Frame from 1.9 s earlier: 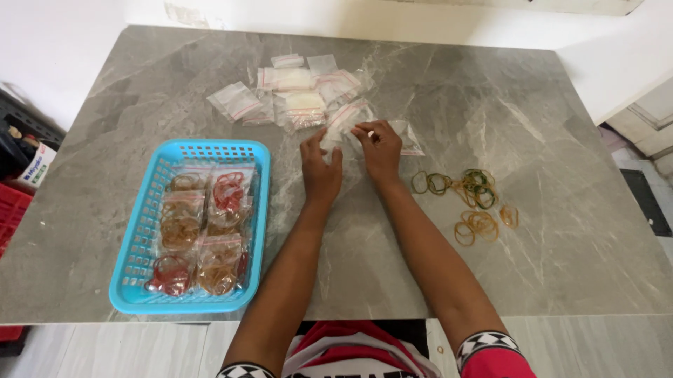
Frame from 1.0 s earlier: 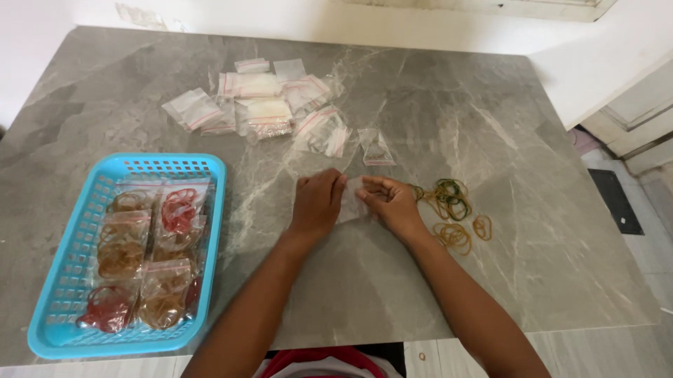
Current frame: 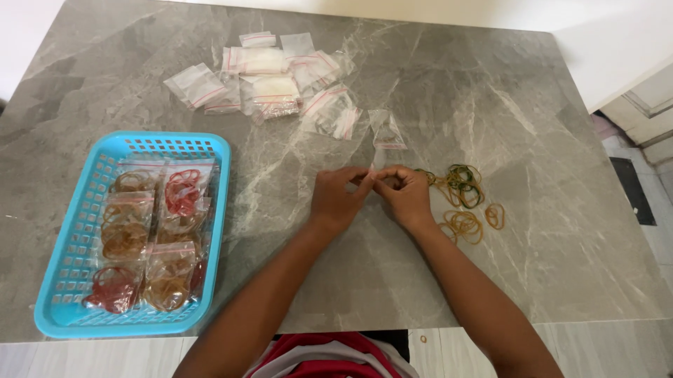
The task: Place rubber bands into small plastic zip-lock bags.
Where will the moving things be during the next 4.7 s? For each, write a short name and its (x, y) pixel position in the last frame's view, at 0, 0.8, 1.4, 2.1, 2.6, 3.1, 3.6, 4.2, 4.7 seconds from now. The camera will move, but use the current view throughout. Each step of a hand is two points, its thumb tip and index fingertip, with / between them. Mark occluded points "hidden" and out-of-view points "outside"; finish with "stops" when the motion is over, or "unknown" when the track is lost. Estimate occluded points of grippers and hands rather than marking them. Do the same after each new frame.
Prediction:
small clear zip-lock bag: (368, 176) (362, 171) (358, 164) (358, 163) (359, 159) (360, 158) (357, 159) (361, 157) (387, 172)
left hand: (378, 173)/(373, 175) (370, 179)/(355, 161) (359, 177)/(356, 174) (359, 178)/(352, 176) (352, 177)/(350, 172) (353, 177)/(349, 170) (354, 178)/(354, 168) (357, 176)/(357, 170) (392, 185)/(387, 156)
right hand: (371, 180)/(376, 178) (375, 174)/(373, 168) (366, 172)/(363, 172) (366, 176)/(364, 170) (371, 175)/(366, 168) (375, 170)/(372, 162) (373, 170)/(373, 160) (376, 172)/(380, 166) (392, 168)/(398, 163)

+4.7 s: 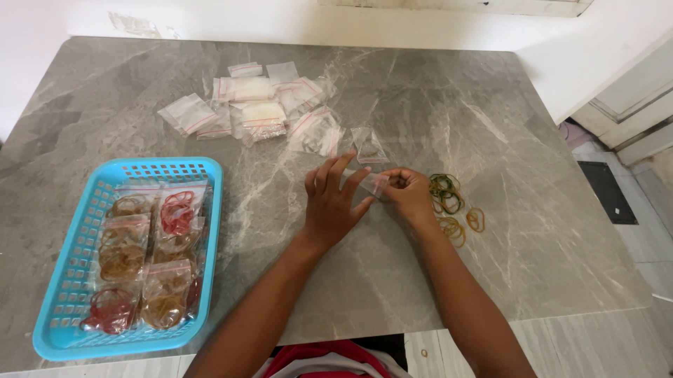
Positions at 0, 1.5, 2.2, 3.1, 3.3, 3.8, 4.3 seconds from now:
small clear zip-lock bag: (370, 185) (364, 183) (345, 194) (344, 195) (342, 195) (337, 192) (335, 200)
yellow rubber band: (426, 194) (426, 194) (426, 194) (423, 193) (419, 191) (412, 171) (361, 183)
left hand: (374, 196)/(367, 169) (379, 204)/(358, 164) (351, 179)/(355, 173) (350, 180)/(357, 175) (348, 181)/(356, 175) (334, 175)/(351, 172) (328, 178)/(355, 177)
right hand: (374, 180)/(379, 175) (392, 181)/(395, 178) (428, 184)/(427, 178) (423, 198)/(422, 193) (421, 195)/(420, 192) (417, 171)/(415, 170) (366, 179)/(364, 177)

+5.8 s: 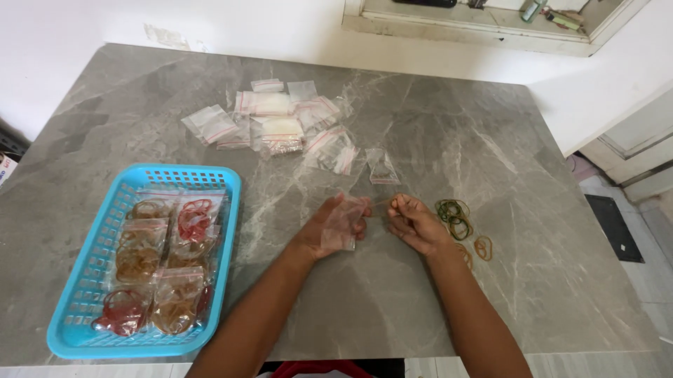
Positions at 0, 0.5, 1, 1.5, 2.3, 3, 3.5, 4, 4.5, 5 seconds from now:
small clear zip-lock bag: (342, 223) (343, 220) (340, 218) (339, 218) (341, 219) (352, 224) (350, 221) (346, 224) (346, 222) (358, 226)
yellow rubber band: (393, 205) (385, 208) (379, 211) (373, 211) (371, 226) (368, 231) (368, 221) (371, 230) (374, 215) (403, 193)
left hand: (341, 194)/(369, 201) (341, 193)/(367, 201) (341, 192)/(366, 200) (338, 192)/(363, 199) (341, 194)/(364, 202) (356, 203)/(372, 213) (359, 199)/(370, 210) (351, 204)/(372, 212) (354, 198)/(374, 211) (370, 209)/(374, 218)
right hand: (398, 199)/(392, 206) (395, 200)/(382, 206) (383, 209)/(375, 206) (379, 213)/(374, 209) (376, 220)/(371, 222) (367, 234)/(364, 233) (370, 227)/(367, 222) (369, 238)/(366, 236) (375, 223)/(374, 221) (396, 197)/(394, 192)

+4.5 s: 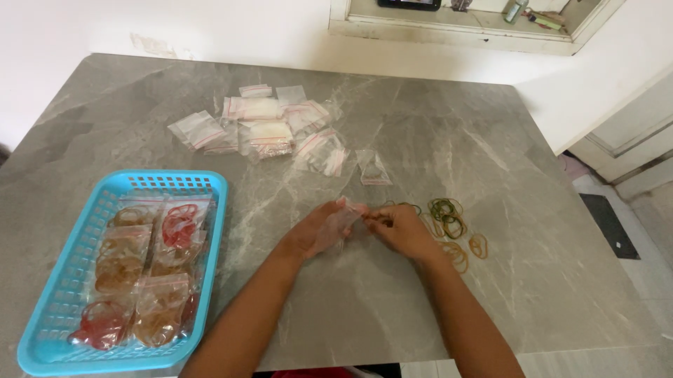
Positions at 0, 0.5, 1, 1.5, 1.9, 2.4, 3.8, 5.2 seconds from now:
small clear zip-lock bag: (336, 224) (348, 226) (348, 228) (350, 229) (359, 208) stops
yellow rubber band: (365, 215) (392, 192) (374, 212) (366, 218) (376, 205) hidden hidden hidden
left hand: (344, 199)/(364, 212) (359, 208)/(364, 218) (364, 214)/(364, 221) (363, 215)/(368, 223) (376, 219)/(372, 203) (372, 215)/(367, 215) (364, 211)/(359, 208) (366, 212)/(361, 204)
right hand: (366, 224)/(365, 222) (386, 196)/(383, 191) (364, 215)/(359, 207) (358, 229)/(357, 232) (374, 200)/(373, 210) (363, 218)/(363, 226) (362, 197)/(383, 227) (365, 216)/(357, 215)

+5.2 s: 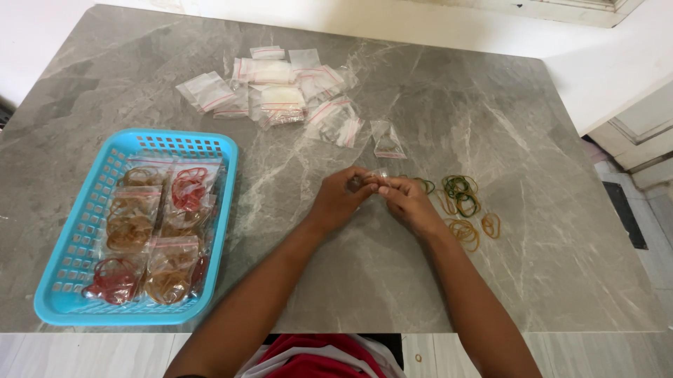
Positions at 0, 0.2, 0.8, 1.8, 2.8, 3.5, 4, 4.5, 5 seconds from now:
small clear zip-lock bag: (369, 181) (375, 187) (378, 180) (379, 180) (375, 177) (375, 176) (379, 172) stops
yellow rubber band: hidden hidden (377, 182) (376, 179) (372, 172) stops
left hand: (379, 185)/(373, 177) (381, 192)/(377, 181) (371, 183)/(366, 178) (379, 186)/(374, 180) (362, 176)/(359, 179) (360, 175)/(358, 178) (357, 174)/(359, 176) (357, 174)/(358, 175) (353, 167)/(355, 168)
right hand: (378, 189)/(369, 188) (373, 193)/(367, 195) (388, 184)/(371, 177) (391, 194)/(367, 173) (391, 170)/(387, 169) (397, 166)/(392, 166) (399, 164)/(395, 163) stops

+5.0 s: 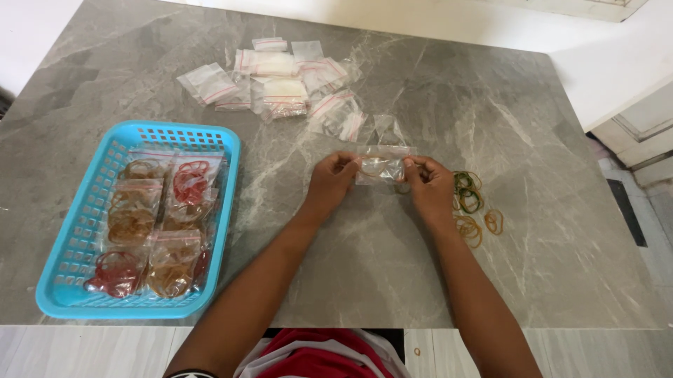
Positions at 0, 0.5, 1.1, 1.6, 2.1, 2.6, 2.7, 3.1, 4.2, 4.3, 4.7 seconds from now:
small clear zip-lock bag: (382, 166) (383, 194) (385, 199) (364, 195) (369, 195) stops
yellow rubber band: (373, 165) hidden hidden (358, 210) stops
yellow rubber band: hidden hidden (457, 200) (457, 200) (457, 200) (457, 200) (457, 200) (450, 197) (436, 184) (431, 185) (400, 186)
left hand: (357, 163)/(359, 164) (390, 208)/(389, 169) (401, 204)/(399, 177) (364, 167)/(386, 173) (370, 172)/(391, 177) (372, 175)/(393, 178) (371, 176)/(393, 179) (372, 177)/(394, 182) (371, 173)/(391, 178) (367, 170)/(392, 175) (368, 166)/(396, 174)
right hand: (406, 161)/(403, 157) (385, 189)/(380, 181) (451, 163)/(449, 158) (448, 193)/(453, 189) (449, 191)/(449, 184) (468, 182)/(467, 175) (461, 188)/(459, 178) (452, 198)/(453, 193) (440, 189)/(440, 183) (434, 191)/(431, 180) (407, 194)/(403, 186)

